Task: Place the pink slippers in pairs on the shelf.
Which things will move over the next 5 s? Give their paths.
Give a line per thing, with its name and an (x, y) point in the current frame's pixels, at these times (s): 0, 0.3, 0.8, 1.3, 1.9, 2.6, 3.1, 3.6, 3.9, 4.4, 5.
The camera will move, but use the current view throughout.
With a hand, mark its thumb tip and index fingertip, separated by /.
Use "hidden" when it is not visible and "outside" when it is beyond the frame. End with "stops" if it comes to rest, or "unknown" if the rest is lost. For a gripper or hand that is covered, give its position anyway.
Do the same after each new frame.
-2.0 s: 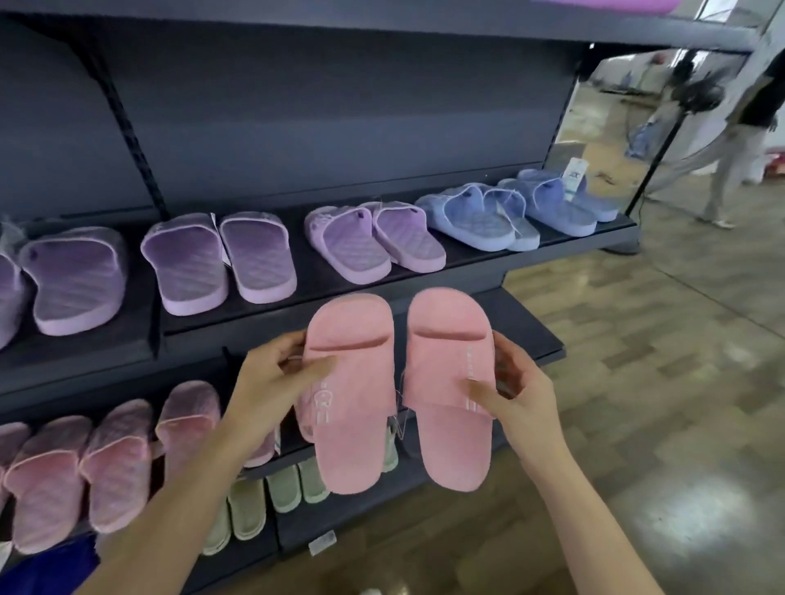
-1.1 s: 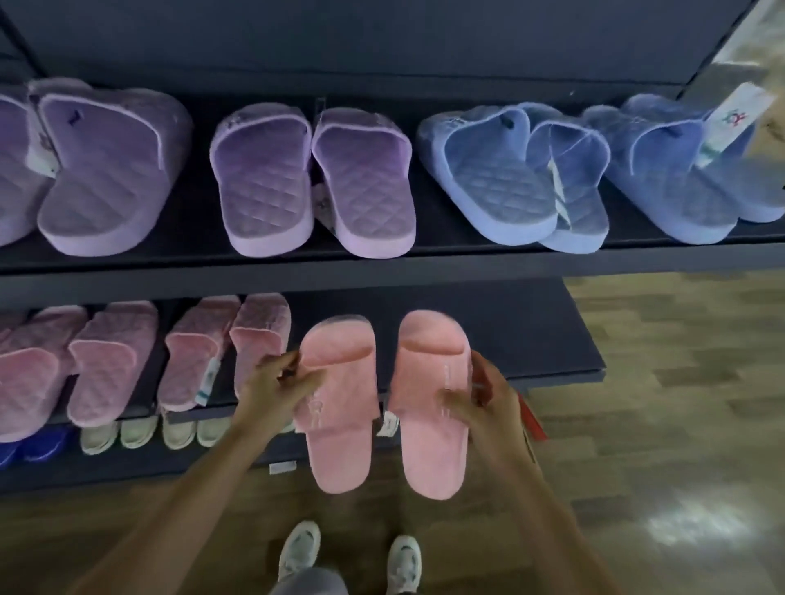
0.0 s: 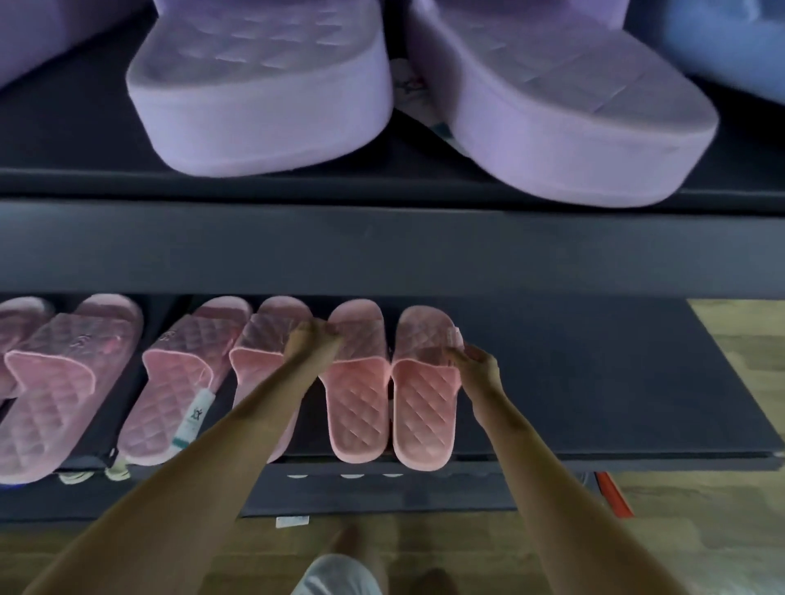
pink quilted slipper: (357, 380) (352, 383) (339, 402) (339, 402) (339, 402) hidden hidden hidden hidden hidden hidden
pink quilted slipper: (426, 386) (418, 396) (419, 423) (419, 423) (419, 423) hidden hidden hidden hidden hidden hidden
left hand: (332, 324)/(325, 328) (336, 361)/(327, 362) (277, 458)/(268, 390) unknown
right hand: (445, 347)/(444, 362) (436, 380)/(448, 371) (522, 469)/(526, 385) unknown

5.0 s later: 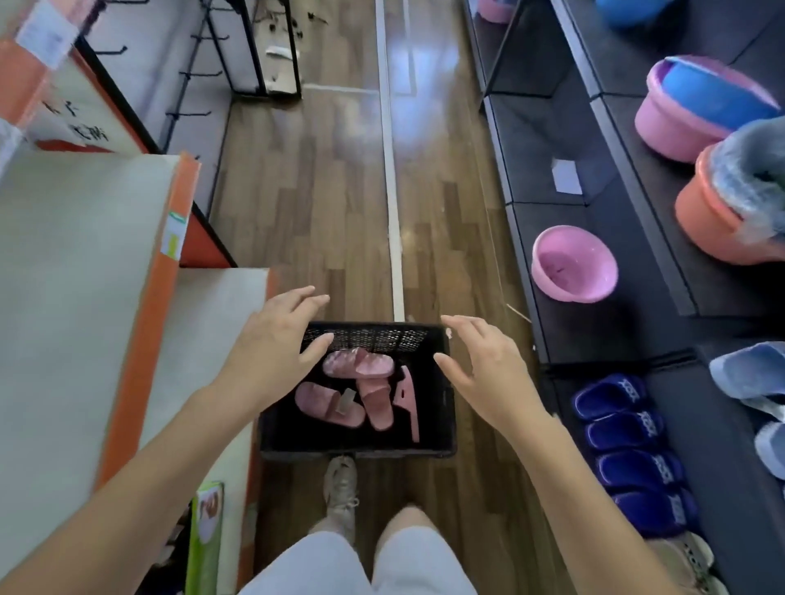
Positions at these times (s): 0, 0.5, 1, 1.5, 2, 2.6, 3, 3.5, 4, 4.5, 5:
pink quilted slipper: (406, 400) (406, 400) (406, 400) (403, 398) (399, 394) (371, 391) (337, 390) (319, 394) stops
pink quilted slipper: (358, 364) (358, 364) (358, 364) (358, 364) (358, 364) (358, 364) (358, 364) (357, 369) (366, 380) (344, 410) (345, 410)
left hand: (327, 335)/(324, 297) (353, 348)/(350, 324) (366, 383)/(363, 368) (359, 390)/(357, 379) (356, 398)/(352, 388) (367, 385)/(369, 385) (337, 383)/(328, 386) (317, 387)/(307, 389) stops
right hand: (436, 351)/(440, 314) (423, 361)/(425, 339) (411, 386)/(419, 376) (397, 396)/(406, 393) (403, 398)/(404, 388) (378, 387)/(378, 383) (386, 379)/(388, 375) (379, 370)/(389, 363) (389, 395)/(392, 392) (363, 416)/(361, 412) (374, 385)/(389, 377)

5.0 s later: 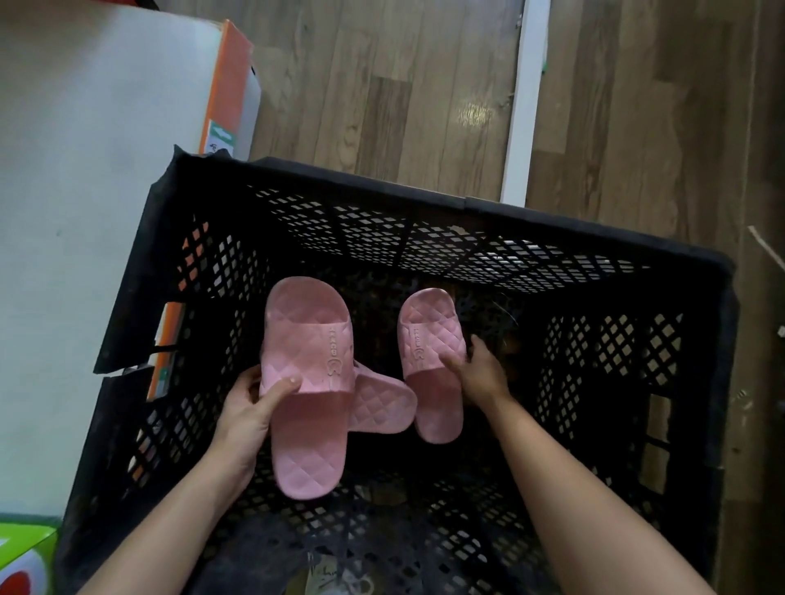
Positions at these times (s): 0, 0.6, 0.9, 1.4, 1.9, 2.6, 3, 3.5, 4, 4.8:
pink quilted slipper: (308, 385) (332, 384) (327, 401) (379, 494) hidden hidden hidden hidden hidden hidden
pink quilted slipper: (433, 364) (419, 365) (461, 388) outside hidden hidden hidden hidden hidden hidden
left hand: (298, 378)/(283, 358) (325, 375)/(310, 353) (324, 397)/(298, 362) unknown
right hand: (441, 352)/(471, 335) (425, 363)/(440, 347) (457, 388)/(480, 349) (761, 522)/outside unknown

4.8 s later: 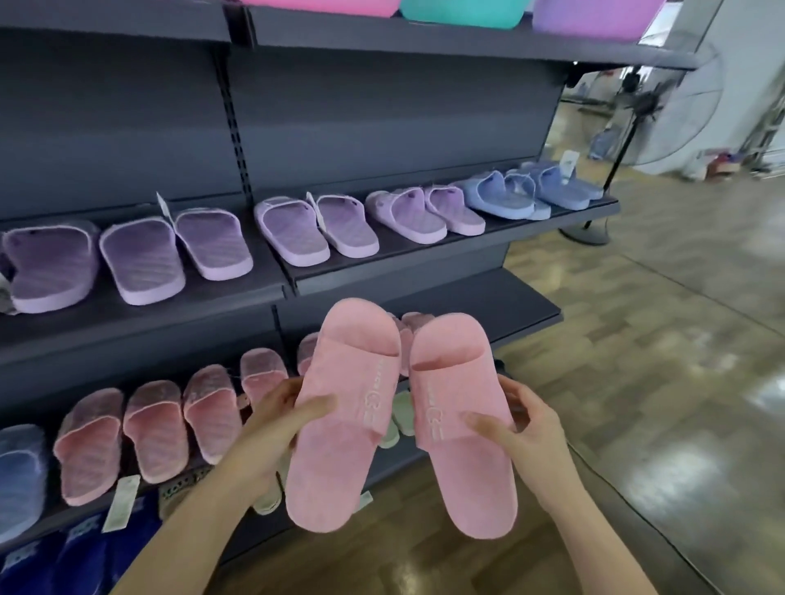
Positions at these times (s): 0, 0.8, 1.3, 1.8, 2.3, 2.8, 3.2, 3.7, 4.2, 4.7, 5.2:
pink quilted slipper: (343, 413) (530, 370) (502, 314) (483, 327) (460, 327) stops
pink quilted slipper: (462, 423) (604, 358) (551, 310) (517, 319) (486, 320) (483, 320) (485, 319) (485, 319) (485, 319) (485, 319) hidden
left hand: (336, 405)/(333, 377) (540, 347)/(520, 347) (512, 289)/(489, 300) (480, 312)/(480, 317) (460, 308)/(439, 313) (460, 313)/(446, 313) (469, 308)/(462, 302) (490, 314)/(478, 299) (570, 351)/(550, 329) (664, 450)/(590, 443) outside
right hand: (467, 418)/(486, 374) (614, 342)/(615, 323) (556, 298)/(555, 285) (520, 305)/(519, 299) (488, 307)/(490, 308) (486, 307)/(484, 298) (510, 302)/(503, 292) (545, 298)/(532, 281) (613, 308)/(592, 288) (610, 359)/(574, 330) (596, 586)/(522, 542)

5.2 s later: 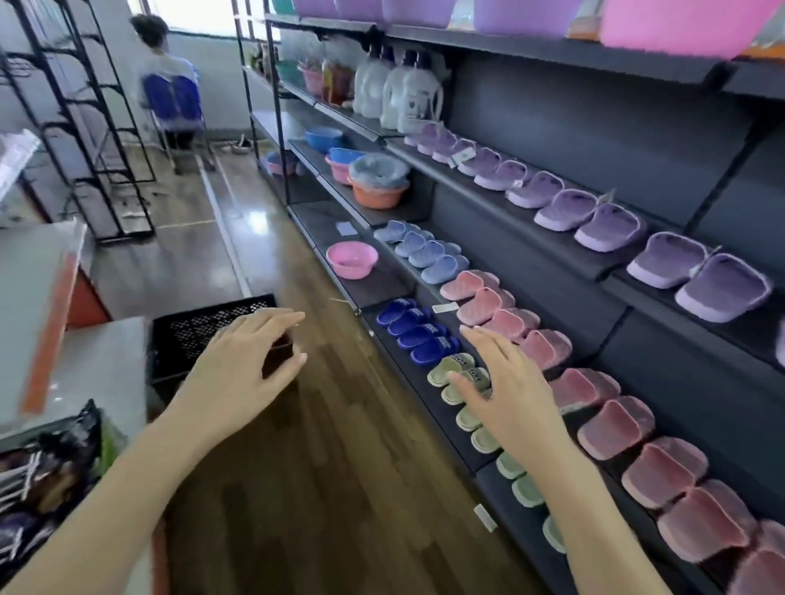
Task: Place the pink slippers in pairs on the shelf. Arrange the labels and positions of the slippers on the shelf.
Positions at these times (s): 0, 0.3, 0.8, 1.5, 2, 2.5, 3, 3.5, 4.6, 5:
pink quilted slipper: hidden hidden (206, 377) (206, 377) (206, 377) (206, 377) (206, 377) (206, 377) (210, 374) (221, 361)
left hand: (307, 352)/(306, 321) (229, 313)/(224, 286) (214, 259)/(198, 244) (123, 174)/(117, 163) (117, 160)/(112, 156) (124, 173)/(119, 173) (150, 250)/(150, 251) (173, 332)/(171, 330) (204, 377)/(203, 369) (217, 360)/(214, 353)
right hand: (449, 371)/(461, 326) (358, 304)/(364, 278) (305, 247)/(302, 220) (194, 171)/(192, 147) (171, 153)/(173, 144) (176, 177)/(175, 168) (189, 244)/(191, 238) (212, 320)/(213, 315) (217, 365)/(222, 360) (223, 362)/(226, 357)

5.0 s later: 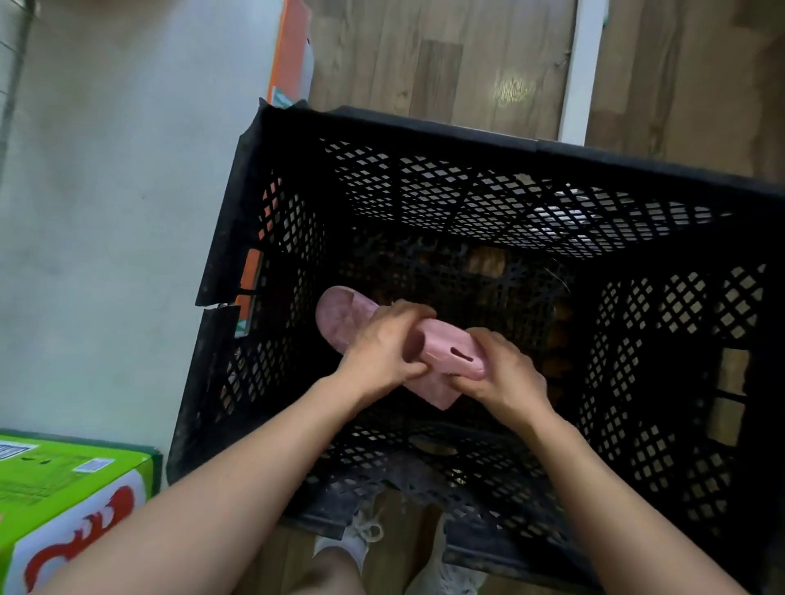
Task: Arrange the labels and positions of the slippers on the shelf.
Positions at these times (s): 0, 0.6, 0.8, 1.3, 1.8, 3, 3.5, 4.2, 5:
pink quilted slipper: (439, 357) (517, 340) (498, 336) (509, 348) (672, 425) hidden hidden hidden hidden
pink quilted slipper with tag: (353, 321) (383, 337) (383, 337) (405, 334) (371, 458) hidden hidden hidden hidden
left hand: (429, 365)/(432, 311) (370, 326)/(361, 342) (370, 310)/(367, 335) (410, 331)/(368, 316) (406, 377)/(319, 314) unknown
right hand: (445, 376)/(457, 338) (511, 334)/(531, 329) (495, 330)/(512, 323) (501, 343)/(523, 335) (687, 466)/(718, 407) unknown

